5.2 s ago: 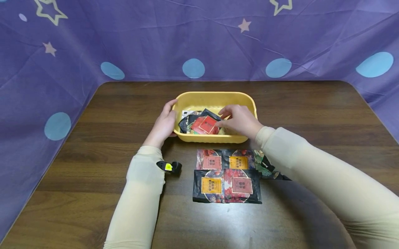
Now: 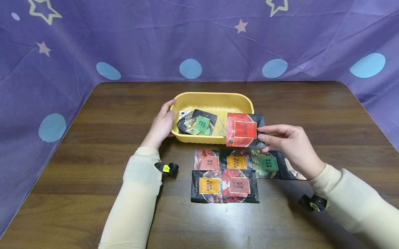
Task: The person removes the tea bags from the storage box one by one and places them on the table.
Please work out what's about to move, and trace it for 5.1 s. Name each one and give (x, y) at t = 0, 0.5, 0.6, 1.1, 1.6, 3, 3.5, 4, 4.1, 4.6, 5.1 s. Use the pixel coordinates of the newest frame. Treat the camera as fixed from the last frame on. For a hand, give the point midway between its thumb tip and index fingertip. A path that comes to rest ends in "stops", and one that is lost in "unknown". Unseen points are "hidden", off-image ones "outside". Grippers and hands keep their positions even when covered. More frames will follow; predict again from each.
red and black tea bag: (246, 130) (261, 151) (263, 155) (269, 172) (272, 184) stops
right hand: (254, 134) (269, 155) (272, 160) (278, 176) (281, 186) (279, 189) (279, 188) (278, 175) (276, 172) (263, 152) (240, 131)

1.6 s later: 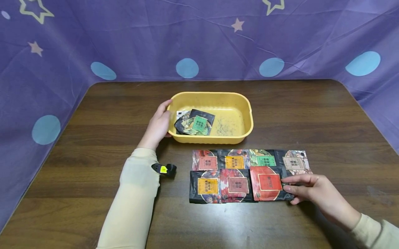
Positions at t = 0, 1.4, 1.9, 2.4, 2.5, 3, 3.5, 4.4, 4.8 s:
right hand: (279, 185) (278, 188) (278, 187) (276, 174) (274, 171) (261, 152) (238, 131) (211, 107) (204, 115)

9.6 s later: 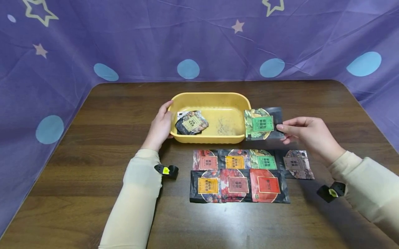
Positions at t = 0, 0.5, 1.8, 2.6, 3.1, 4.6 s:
green and black tea bag: (264, 124) (280, 147) (302, 185) (301, 186) (301, 186) (298, 187)
right hand: (274, 127) (293, 153) (315, 191) (314, 191) (316, 192) (291, 148)

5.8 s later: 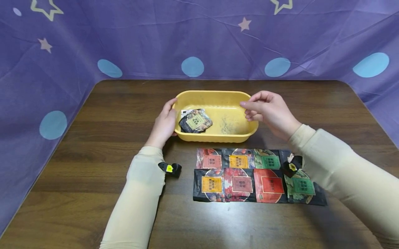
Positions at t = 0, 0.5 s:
right hand: (239, 103) (220, 105)

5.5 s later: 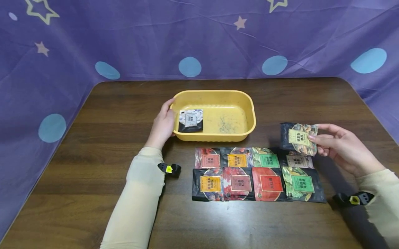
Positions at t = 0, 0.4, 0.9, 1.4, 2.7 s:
pale yellow and black tea bag: (299, 138) (314, 146) (324, 157) (322, 160) (323, 160)
right hand: (307, 133) (321, 141) (331, 149) (330, 154) (323, 144)

